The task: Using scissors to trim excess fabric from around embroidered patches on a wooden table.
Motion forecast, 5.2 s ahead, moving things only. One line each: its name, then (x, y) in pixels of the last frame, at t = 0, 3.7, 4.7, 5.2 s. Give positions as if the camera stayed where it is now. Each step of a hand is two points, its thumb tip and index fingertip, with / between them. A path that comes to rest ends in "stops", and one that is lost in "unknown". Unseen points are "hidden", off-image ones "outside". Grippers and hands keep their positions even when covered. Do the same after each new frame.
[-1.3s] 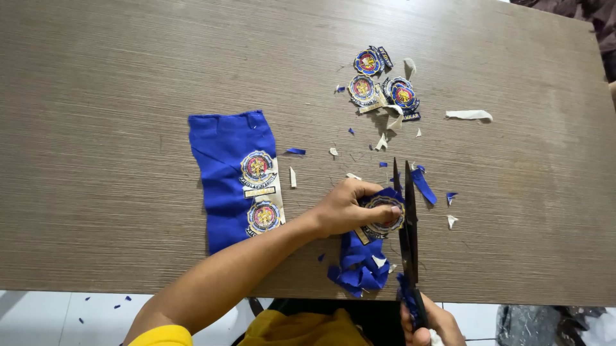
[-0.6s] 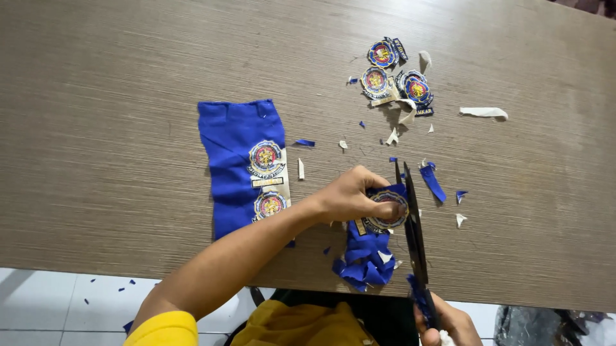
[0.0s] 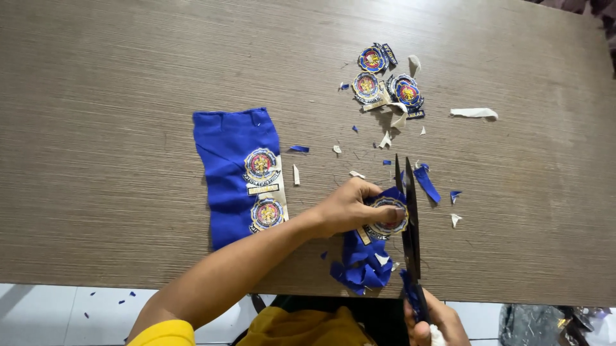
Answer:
large black scissors: (412, 252) (416, 248) (408, 265) (409, 251)
round embroidered patch with blue fabric edges: (387, 215) (402, 180) (393, 177) (395, 183)
left hand: (402, 214)/(389, 221) (394, 190)/(388, 162) (397, 201)/(395, 170) (399, 207)/(400, 178)
right hand: (419, 314)/(412, 327) (410, 290)/(399, 297) (407, 323)/(394, 316) (411, 307)/(400, 321)

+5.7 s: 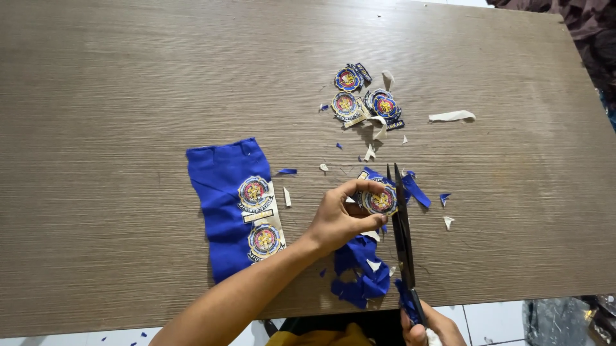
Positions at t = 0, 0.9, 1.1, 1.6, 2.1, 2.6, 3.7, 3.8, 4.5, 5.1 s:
round embroidered patch with blue fabric edges: (379, 198) (383, 208) (382, 207) (372, 203) (375, 207) (377, 208) (379, 212) (378, 212) stops
left hand: (386, 221)/(383, 191) (388, 219)/(370, 179) (388, 217)/(368, 177) (386, 213)/(379, 205) (387, 213)/(381, 203) (387, 213)/(382, 204) (389, 219)/(386, 217) (390, 219)/(387, 217) (385, 214)/(376, 217) (387, 218)/(378, 217)
right hand: (409, 314)/(405, 333) (419, 320)/(402, 327) (419, 324)/(407, 332) (421, 328)/(401, 332) (423, 330)/(399, 327) (419, 322)/(398, 323) (417, 324)/(400, 323) (416, 321)/(401, 324) (412, 320)/(400, 326) (414, 326)/(400, 329)

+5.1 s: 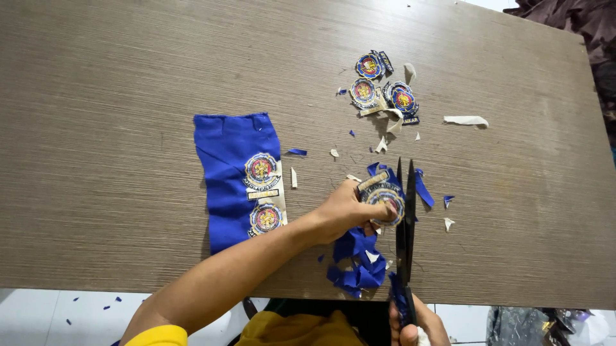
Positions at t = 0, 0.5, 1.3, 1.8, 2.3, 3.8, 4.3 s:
large black scissors: (404, 255) (404, 251) (411, 255) (412, 250) hidden (414, 265) (413, 261)
round embroidered patch with blue fabric edges: (384, 203) (385, 208) (397, 209) (396, 211) (380, 179) (397, 197) (396, 195)
left hand: (397, 212)/(387, 210) (397, 214)/(394, 218) (406, 221)/(398, 221) (405, 220)/(396, 220) (392, 196)/(382, 174) (398, 215)/(384, 182) (398, 214)/(385, 184)

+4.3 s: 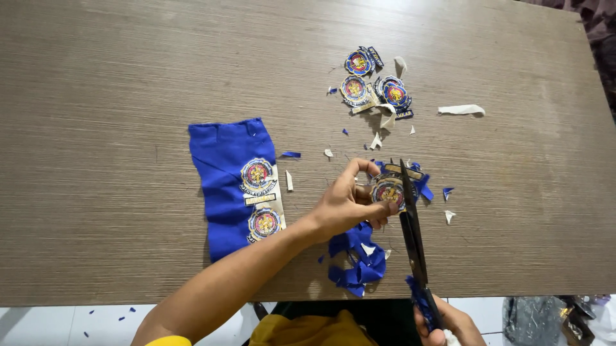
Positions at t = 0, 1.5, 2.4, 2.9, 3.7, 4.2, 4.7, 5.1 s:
large black scissors: (416, 256) (415, 250) (415, 255) (413, 252) (416, 250) (416, 251) (433, 272) (416, 255)
round embroidered patch with blue fabric edges: (390, 190) (391, 202) (388, 193) (391, 210) (394, 211) (392, 208) (373, 185) (375, 198)
left hand: (393, 210)/(379, 180) (401, 219)/(402, 210) (392, 206)/(383, 208) (392, 214)/(392, 212) (398, 217)/(400, 215) (396, 214)/(398, 210) (385, 197)/(381, 183) (390, 210)/(380, 175)
right hand: (422, 300)/(414, 319) (419, 318)/(403, 318) (413, 313)/(414, 329) (418, 322)/(403, 322) (416, 324)/(401, 323) (405, 312)/(401, 327) (440, 311)/(429, 329) (433, 324)/(407, 288)

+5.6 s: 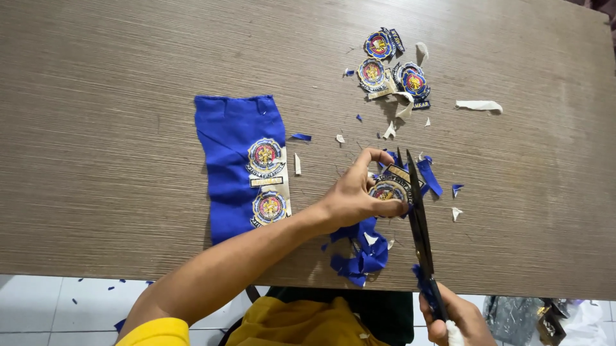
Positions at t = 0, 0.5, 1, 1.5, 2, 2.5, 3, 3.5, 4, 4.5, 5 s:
large black scissors: (423, 245) (420, 244) (419, 246) (447, 242) (464, 161) (555, 211) (426, 232) (414, 232) (415, 233) (415, 232) (411, 229)
left hand: (404, 209)/(391, 166) (404, 209)/(389, 167) (403, 210)/(389, 167) (401, 189)/(395, 176) (403, 198)/(406, 190) (401, 183)/(398, 185) (399, 177)/(399, 163) (398, 174)/(380, 176) (401, 177)/(383, 180) (402, 179)/(385, 181) (399, 173)/(376, 180)
right hand: (435, 308)/(416, 304) (431, 310)/(414, 296) (423, 301)/(425, 313) (442, 300)/(423, 305) (408, 207)/(420, 204) (483, 219)/(469, 245) (443, 296)/(411, 293) (434, 296)/(403, 288) (440, 302)/(402, 282) (432, 296)/(400, 279) (405, 288)/(405, 296)

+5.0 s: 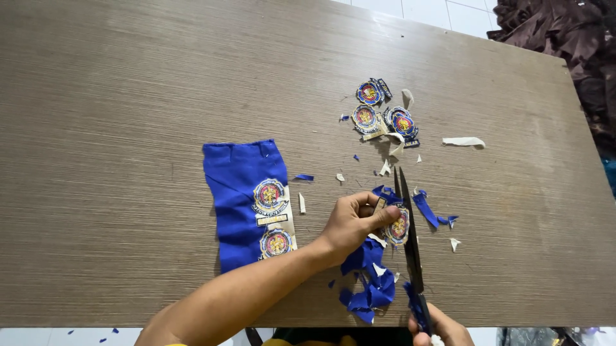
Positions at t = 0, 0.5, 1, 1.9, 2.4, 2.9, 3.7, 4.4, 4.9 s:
large black scissors: (413, 262) (409, 257) (426, 282) (410, 272) (411, 270) (411, 272) (418, 282) (418, 285) (420, 299)
round embroidered patch with blue fabric edges: (395, 224) (394, 221) (389, 212) (386, 222) (387, 224) (385, 222) (384, 226) (384, 225) (384, 210)
left hand: (398, 211)/(376, 218) (398, 208)/(383, 216) (399, 210)/(389, 191) (397, 220)/(387, 209) (397, 220)/(388, 209) (399, 220)/(383, 204) (391, 229)/(384, 202) (393, 231)/(386, 203) (395, 223)/(390, 192)
right hand: (413, 324)/(414, 332) (411, 316)/(402, 324) (414, 342)/(412, 336) (425, 337)/(399, 332) (421, 332)/(401, 338) (413, 329)/(409, 343) (424, 340)/outside (423, 340)/outside outside

